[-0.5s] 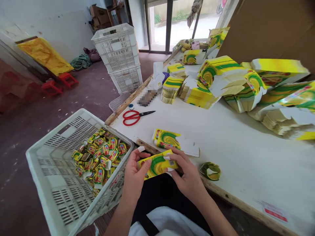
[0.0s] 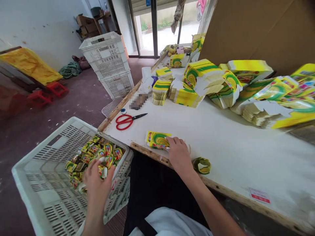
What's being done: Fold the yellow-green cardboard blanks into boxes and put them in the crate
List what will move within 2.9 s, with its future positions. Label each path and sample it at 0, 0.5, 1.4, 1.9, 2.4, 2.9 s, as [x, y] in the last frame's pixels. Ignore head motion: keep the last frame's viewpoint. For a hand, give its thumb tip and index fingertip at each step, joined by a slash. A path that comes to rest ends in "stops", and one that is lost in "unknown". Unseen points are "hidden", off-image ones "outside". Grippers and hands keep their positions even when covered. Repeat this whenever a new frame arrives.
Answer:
yellow-green cardboard box: [165, 141] [135, 170] [157, 171] [160, 177] [151, 168] [151, 173]
left hand: [114, 165]/[105, 161] [127, 169]/[142, 152] [161, 182]/[156, 161] [162, 186]/[163, 169] [153, 175]/[139, 157] [138, 161]/[136, 157]
right hand: [172, 147]/[166, 139] [152, 184]/[149, 168] [167, 174]/[164, 162] [156, 179]/[154, 154] [167, 172]/[165, 153] [164, 181]/[155, 174]

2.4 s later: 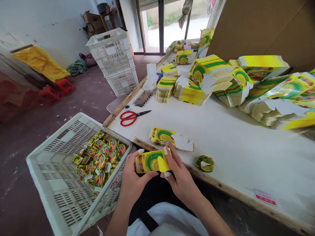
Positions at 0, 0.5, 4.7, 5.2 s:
left hand: [154, 169]/[141, 152] [140, 154]/[139, 152] unknown
right hand: [168, 167]/[166, 148] [165, 176]/[156, 168] unknown

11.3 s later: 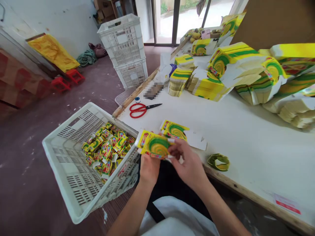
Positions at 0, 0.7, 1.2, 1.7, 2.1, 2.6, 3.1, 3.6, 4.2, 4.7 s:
yellow-green cardboard box: [157, 146] [164, 152] [176, 161] [170, 164] [167, 158] [167, 159] [164, 155] hidden hidden hidden
yellow-green cardboard box: [182, 134] [182, 134] [182, 134] [182, 134] [182, 134] [182, 134] [182, 134] [179, 131] [158, 150] [170, 148]
left hand: [144, 154]/[155, 140] [150, 146]/[153, 144] [176, 172]/[172, 148] [174, 177]/[178, 157] [166, 166]/[164, 151] [169, 169]/[163, 150] [162, 161]/[156, 145] [155, 153]/[148, 144] [140, 144]/[158, 144] [151, 149]/[139, 135]
right hand: [172, 155]/[171, 142] [181, 156]/[173, 153] [185, 157]/[199, 135] [171, 170]/[167, 147] [178, 163]/[167, 151] [181, 164]/[170, 159] [169, 160]/[173, 139] [186, 142]/[182, 132] [162, 172]/[162, 155] [185, 156]/[175, 151]

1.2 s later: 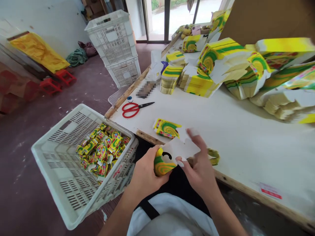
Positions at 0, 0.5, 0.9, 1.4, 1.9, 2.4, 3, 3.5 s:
yellow-green cardboard box: [168, 159] [163, 163] [160, 158] [160, 158] [157, 155] hidden hidden hidden
yellow-green cardboard box: [171, 130] [171, 130] [171, 130] [171, 130] [171, 130] [172, 130] [147, 150] [160, 147]
left hand: [169, 171]/[164, 147] [168, 175]/[171, 156] [160, 165]/[157, 150] [163, 168]/[156, 150] [155, 161]/[149, 145] [148, 153]/[142, 144] [129, 145]/[150, 144] [142, 149]/[130, 136]
right hand: [176, 156]/[189, 132] [164, 169]/[159, 146] [171, 161]/[160, 151] [174, 163]/[163, 157] [162, 159]/[165, 138] [180, 140]/[176, 130] [155, 171]/[154, 155] [177, 154]/[166, 150]

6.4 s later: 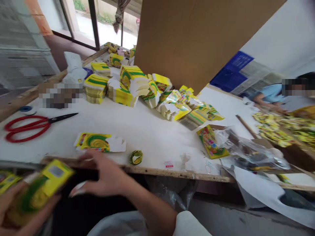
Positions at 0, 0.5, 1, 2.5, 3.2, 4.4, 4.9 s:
yellow-green cardboard box: [100, 142] [99, 145] [91, 145] [61, 197] [88, 198] [79, 192] [72, 192]
right hand: [75, 190]/[79, 160] [111, 150]/[106, 144] [105, 155]/[103, 143] [89, 191]/[70, 210] [81, 200]/[82, 167] [89, 200]/[74, 199] [76, 205]/[72, 173]

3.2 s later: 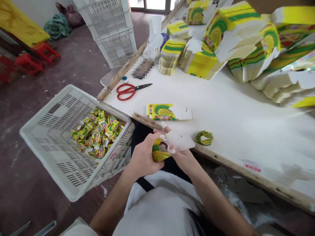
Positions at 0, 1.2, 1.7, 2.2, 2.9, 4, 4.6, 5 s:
yellow-green cardboard box: [165, 147] [156, 140] [152, 138] hidden hidden hidden hidden hidden
yellow-green cardboard box: [168, 112] [168, 112] [168, 112] [165, 112] [128, 134] [162, 142] [156, 142] [155, 141]
left hand: [161, 158]/[163, 136] [155, 149]/[153, 135] [153, 148]/[150, 132] [136, 135]/[127, 124] [120, 126]/[137, 126] [166, 152]/[160, 129] [159, 148]/[159, 135] [156, 150]/[153, 133]
right hand: [163, 145]/[159, 124] [161, 149]/[154, 143] [154, 148]/[154, 125] [174, 118]/[168, 110] [147, 150]/[146, 137] [167, 135]/[164, 121] [161, 143]/[149, 130] [166, 143]/[153, 138]

